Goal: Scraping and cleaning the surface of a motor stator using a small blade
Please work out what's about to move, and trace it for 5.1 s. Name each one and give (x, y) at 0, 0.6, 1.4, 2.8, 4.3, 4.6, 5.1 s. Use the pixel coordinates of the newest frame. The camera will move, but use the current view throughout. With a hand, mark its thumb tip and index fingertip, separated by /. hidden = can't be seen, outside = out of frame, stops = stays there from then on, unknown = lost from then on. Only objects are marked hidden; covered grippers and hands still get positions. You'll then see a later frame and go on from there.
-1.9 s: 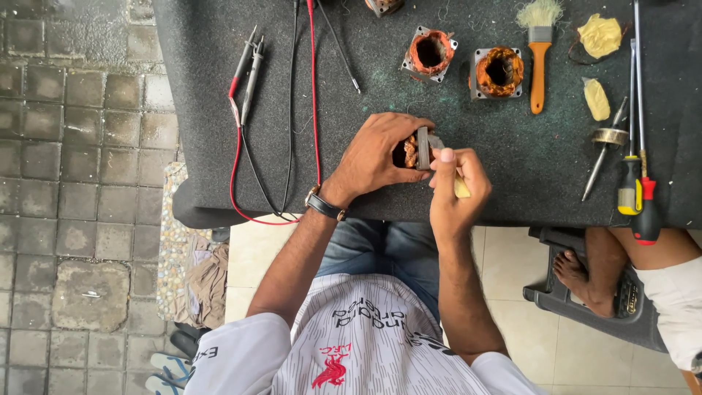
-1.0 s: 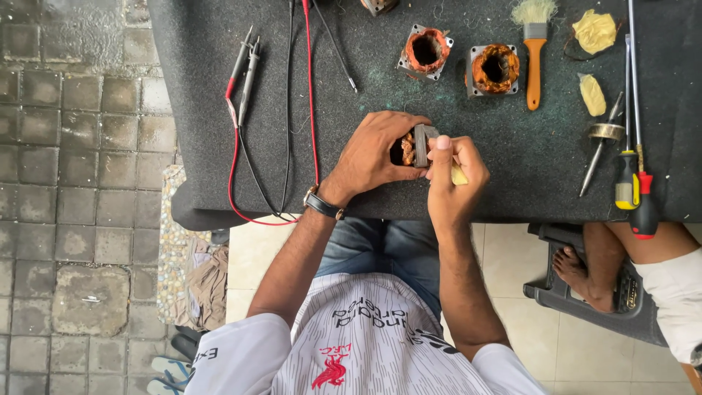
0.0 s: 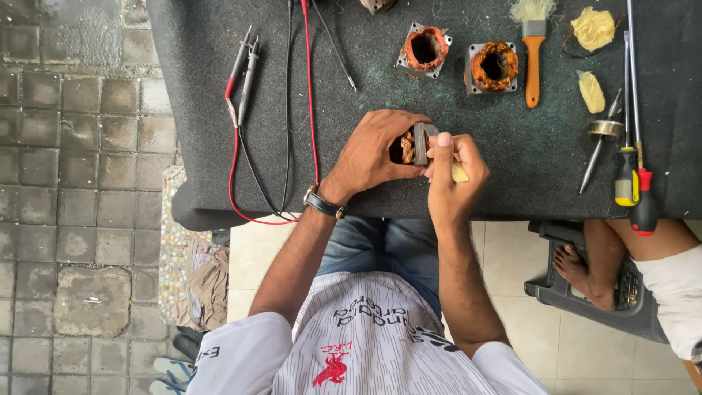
copper-wound motor stator: (417, 145) (418, 145) (407, 143) (365, 96) (407, 110) (412, 114) (411, 125)
small blade with yellow taped handle: (450, 157) (477, 162) (472, 170) stops
left hand: (429, 179)/(430, 121) (432, 179)/(431, 120) (418, 131)/(428, 119) (343, 70)/(393, 89) (426, 138)/(405, 78) (427, 141)/(426, 93) (435, 143)/(430, 111)
right hand: (447, 139)/(432, 148) (478, 148)/(465, 150) (463, 157)/(462, 156) (457, 158)/(455, 159) (462, 161)/(461, 158) stops

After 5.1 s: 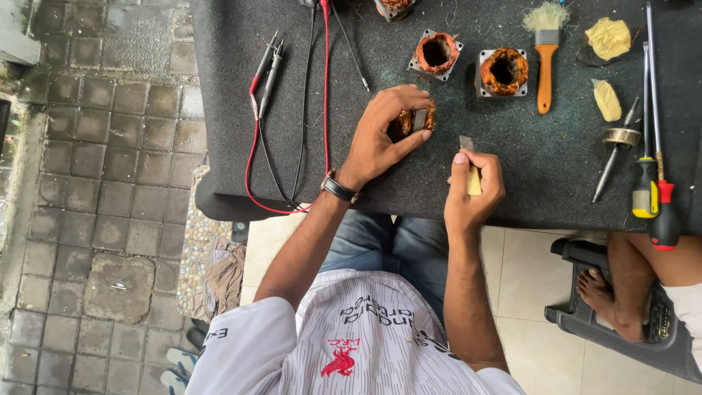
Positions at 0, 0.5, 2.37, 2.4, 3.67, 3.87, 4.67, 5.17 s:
copper-wound motor stator: (416, 121) (410, 140) (413, 139) (413, 139) (425, 136) stops
small blade with yellow taped handle: (471, 167) (469, 167) (463, 167) (463, 166) (475, 151) (455, 156) (443, 145) (440, 145)
left hand: (436, 136)/(430, 104) (416, 128)/(412, 139) unknown
right hand: (464, 156)/(463, 155) (461, 155)/(461, 156) (454, 153)/(455, 154) (455, 153)/(455, 153) (466, 160)/(468, 146) (454, 157)/(471, 138) (443, 141)/(446, 145) (436, 143)/(439, 147)

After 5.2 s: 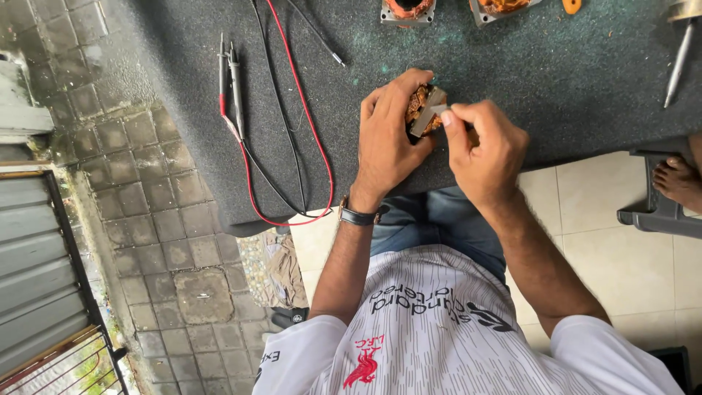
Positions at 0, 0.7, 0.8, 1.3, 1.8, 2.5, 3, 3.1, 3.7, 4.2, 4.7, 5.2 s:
small blade with yellow taped handle: (452, 115) (436, 133) (447, 118) (443, 124) (450, 113) (446, 124) (446, 129) (457, 111) (458, 96) (454, 101) (446, 119) (438, 127)
left hand: (429, 133)/(429, 78) (432, 131)/(425, 78) (430, 132)/(425, 78) (429, 130)/(424, 77) (428, 135)/(425, 74) (427, 134)/(426, 70) (428, 135)/(427, 74) (427, 137)/(426, 74) (432, 131)/(421, 71) (431, 131)/(417, 69) stops
right hand: (446, 115)/(452, 118) (434, 131)/(440, 131) (440, 122)/(446, 122) (435, 127)/(441, 126) (442, 112)/(447, 115) (437, 118)/(444, 121) (441, 120)/(445, 122) (447, 110)/(452, 111) (451, 97)/(456, 98) (444, 99)/(451, 99) (437, 110)/(443, 112) (432, 119)/(436, 120)

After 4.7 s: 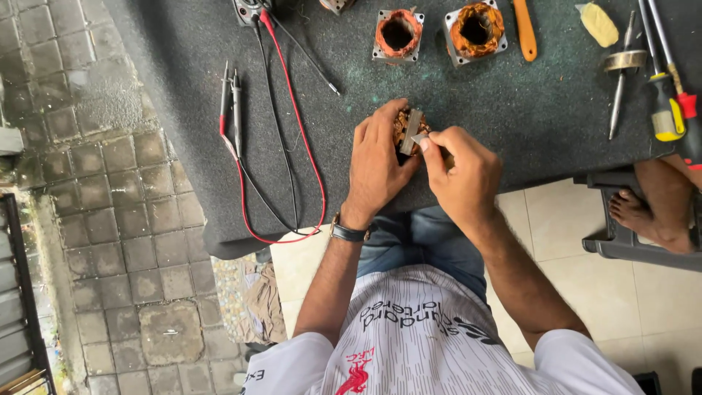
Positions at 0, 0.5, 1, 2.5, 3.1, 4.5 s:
small blade with yellow taped handle: (432, 145) (425, 152) (424, 151) (434, 129) (432, 137) (475, 91)
right hand: (424, 137)/(430, 138) (420, 145)/(423, 145) (421, 143)/(425, 145) (424, 131)/(431, 135) (427, 134)/(431, 137) (467, 90)/(470, 92)

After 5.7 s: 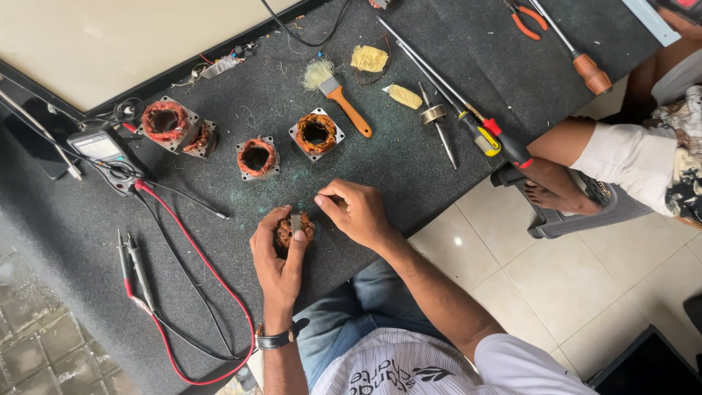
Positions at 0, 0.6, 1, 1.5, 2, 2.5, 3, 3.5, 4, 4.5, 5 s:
copper-wound motor stator: (295, 230) (291, 235) (287, 234) (285, 234) (283, 235) (286, 235) (286, 229) (286, 230) (281, 233) stops
left hand: (300, 231)/(286, 210) (297, 226)/(287, 213) (286, 214)/(285, 216) (278, 212)/(282, 218) (268, 211)/(279, 220) (269, 213)/(277, 221) (270, 207)/(281, 216) (270, 207)/(279, 216) (263, 210)/(277, 212) (265, 212)/(276, 214) (297, 224)/(274, 198)

